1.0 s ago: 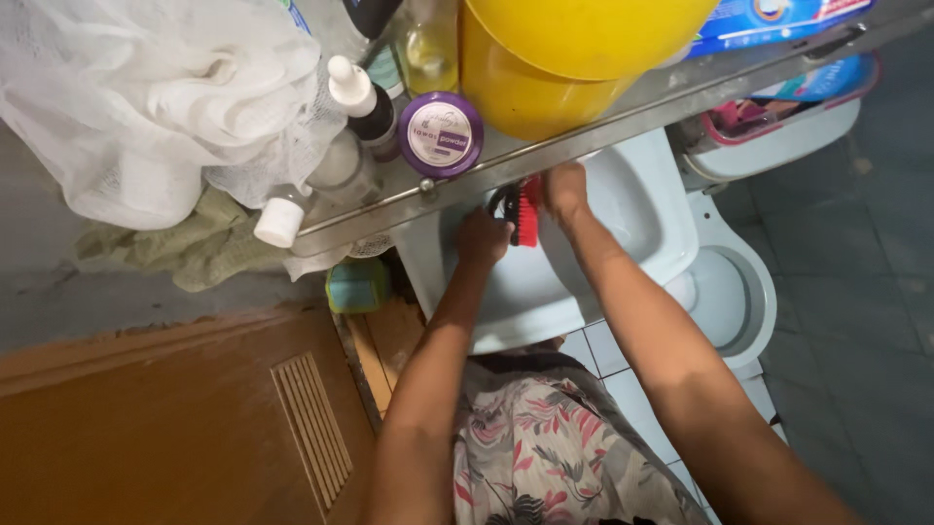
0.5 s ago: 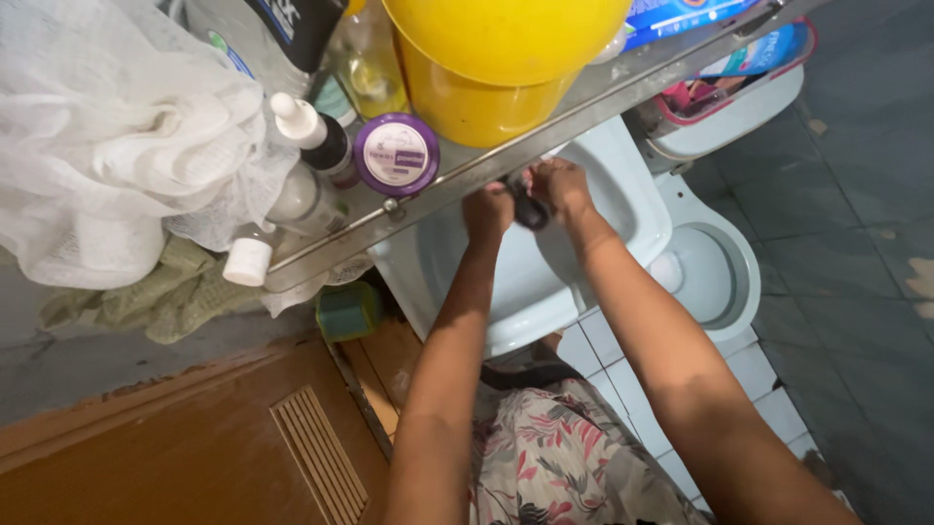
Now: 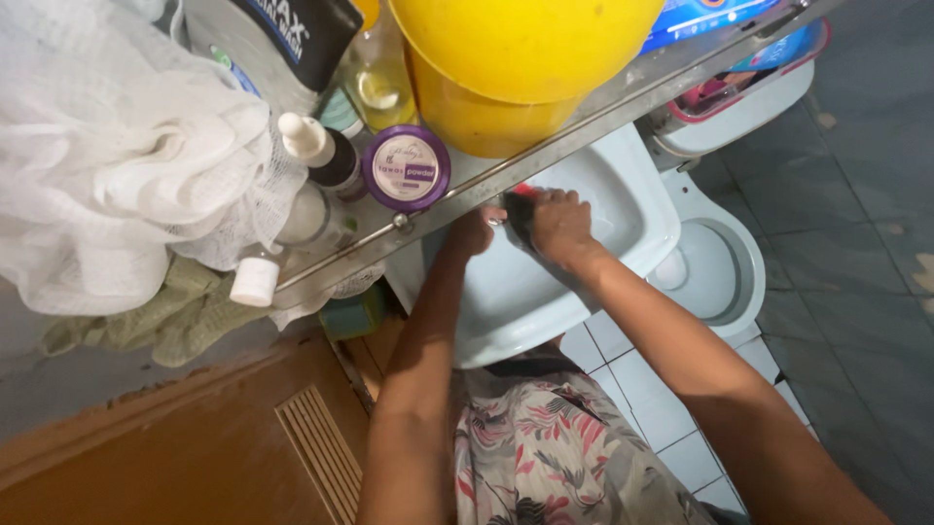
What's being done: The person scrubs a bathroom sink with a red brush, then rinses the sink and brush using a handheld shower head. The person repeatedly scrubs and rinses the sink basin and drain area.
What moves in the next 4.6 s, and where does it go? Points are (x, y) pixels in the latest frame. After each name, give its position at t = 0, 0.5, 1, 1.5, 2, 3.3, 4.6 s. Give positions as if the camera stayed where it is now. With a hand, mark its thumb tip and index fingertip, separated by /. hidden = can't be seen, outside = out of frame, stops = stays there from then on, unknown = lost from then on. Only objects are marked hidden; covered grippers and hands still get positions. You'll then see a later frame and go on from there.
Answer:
black scrub brush with red bristles: (525, 211) (545, 188) (546, 191) (522, 205) (557, 187) (582, 159) hidden
left hand: (490, 224)/(496, 216) (497, 223)/(493, 222) (496, 218)/(495, 223) (484, 201)/(486, 202) (503, 180)/(502, 186) (458, 270)/(460, 259) (431, 279)/(400, 257)
right hand: (516, 222)/(542, 201) (548, 216)/(564, 178) (562, 187)/(572, 177) (512, 165)/(513, 147) (558, 190)/(581, 181) (580, 168)/(581, 159) (426, 259)/(423, 230)

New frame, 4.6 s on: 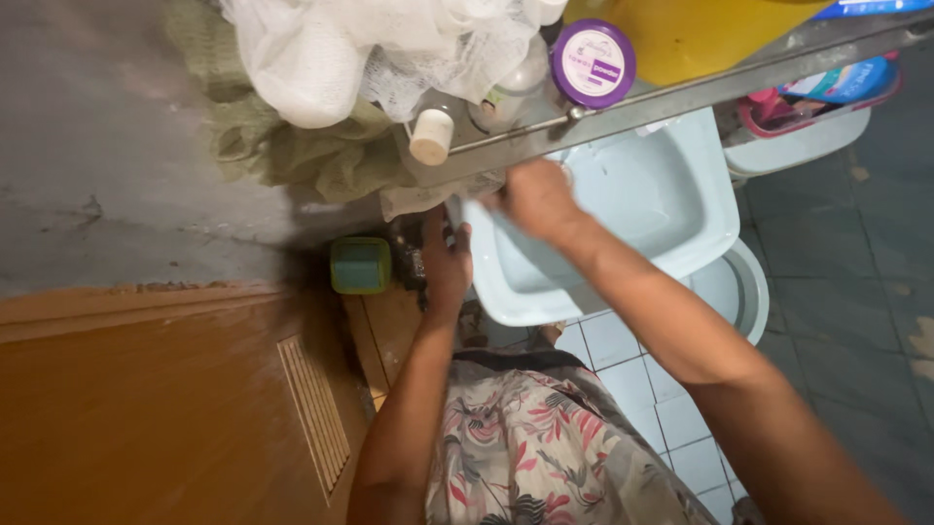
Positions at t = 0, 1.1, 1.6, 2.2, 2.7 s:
black scrub brush with red bristles: hidden (660, 259) (638, 184) (583, 164) (665, 160)
left hand: (466, 225)/(439, 197) (424, 237)/(406, 208) (586, 201)/(593, 175) (562, 144)/(550, 140) (577, 146)/(580, 147)
right hand: (480, 190)/(484, 161) (660, 286)/(682, 257) (647, 205)/(645, 185) (588, 158)/(601, 164) (666, 155)/(677, 163)

